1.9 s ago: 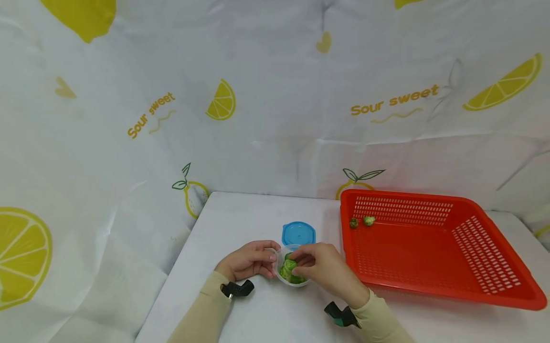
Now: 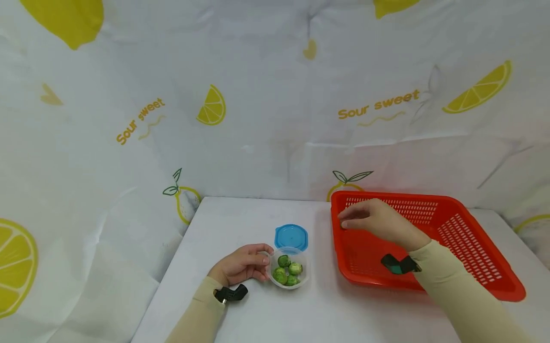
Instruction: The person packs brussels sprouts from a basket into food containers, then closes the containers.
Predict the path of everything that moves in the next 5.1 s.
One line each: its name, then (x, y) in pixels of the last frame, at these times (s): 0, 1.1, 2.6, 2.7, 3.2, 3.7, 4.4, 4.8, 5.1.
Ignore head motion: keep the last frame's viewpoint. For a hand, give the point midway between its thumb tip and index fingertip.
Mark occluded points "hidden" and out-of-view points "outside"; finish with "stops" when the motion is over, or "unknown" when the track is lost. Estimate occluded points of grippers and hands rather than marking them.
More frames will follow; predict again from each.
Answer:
pale green brussels sprout: hidden (363, 223) (367, 223) (367, 222) (343, 231) (303, 247) (282, 261) (280, 262) (277, 265)
right hand: (346, 225) (373, 222) (375, 223) (374, 223) (348, 235) (310, 250) (288, 263) stops

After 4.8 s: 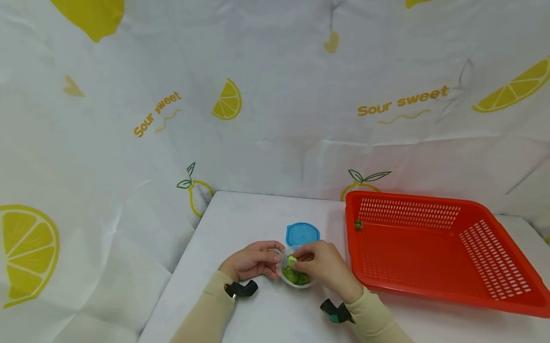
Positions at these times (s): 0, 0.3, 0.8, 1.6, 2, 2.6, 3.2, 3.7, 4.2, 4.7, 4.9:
small dark green brussels sprout: (359, 225) (359, 225) (359, 225) (359, 225) (359, 225) (358, 225) (358, 226) (359, 227) (370, 222) (386, 226) (373, 229)
right hand: (298, 264) (297, 265) (301, 263) (369, 219) (369, 220) (366, 225) (365, 226) (365, 227) (377, 222) (392, 227) (379, 230)

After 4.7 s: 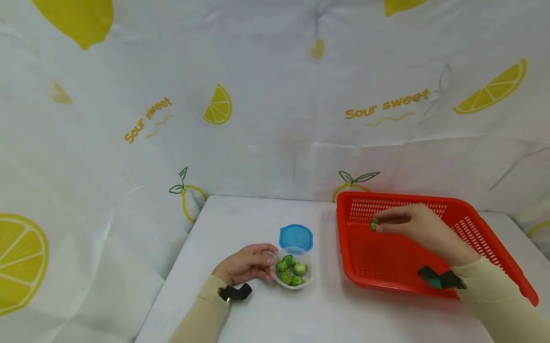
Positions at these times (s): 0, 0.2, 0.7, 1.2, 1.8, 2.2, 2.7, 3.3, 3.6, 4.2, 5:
small dark green brussels sprout: (375, 225) (362, 228) (306, 252) (293, 262) (294, 263) (293, 267) (293, 267) (293, 267) (293, 267) (293, 267) hidden
blue plastic container lid: (296, 237) (296, 237) (296, 237) (296, 237) (296, 237) (296, 237) (296, 237) (292, 235) (290, 233) (285, 234) (286, 258)
left hand: (281, 259) (281, 259) (281, 259) (280, 259) (280, 259) (279, 253) (282, 229) (285, 232) (283, 230) (274, 231) (276, 251)
right hand: (380, 226) (368, 230) (314, 252) (299, 264) (298, 263) (304, 230) (322, 229) (317, 233) (319, 233) (315, 233) (312, 256)

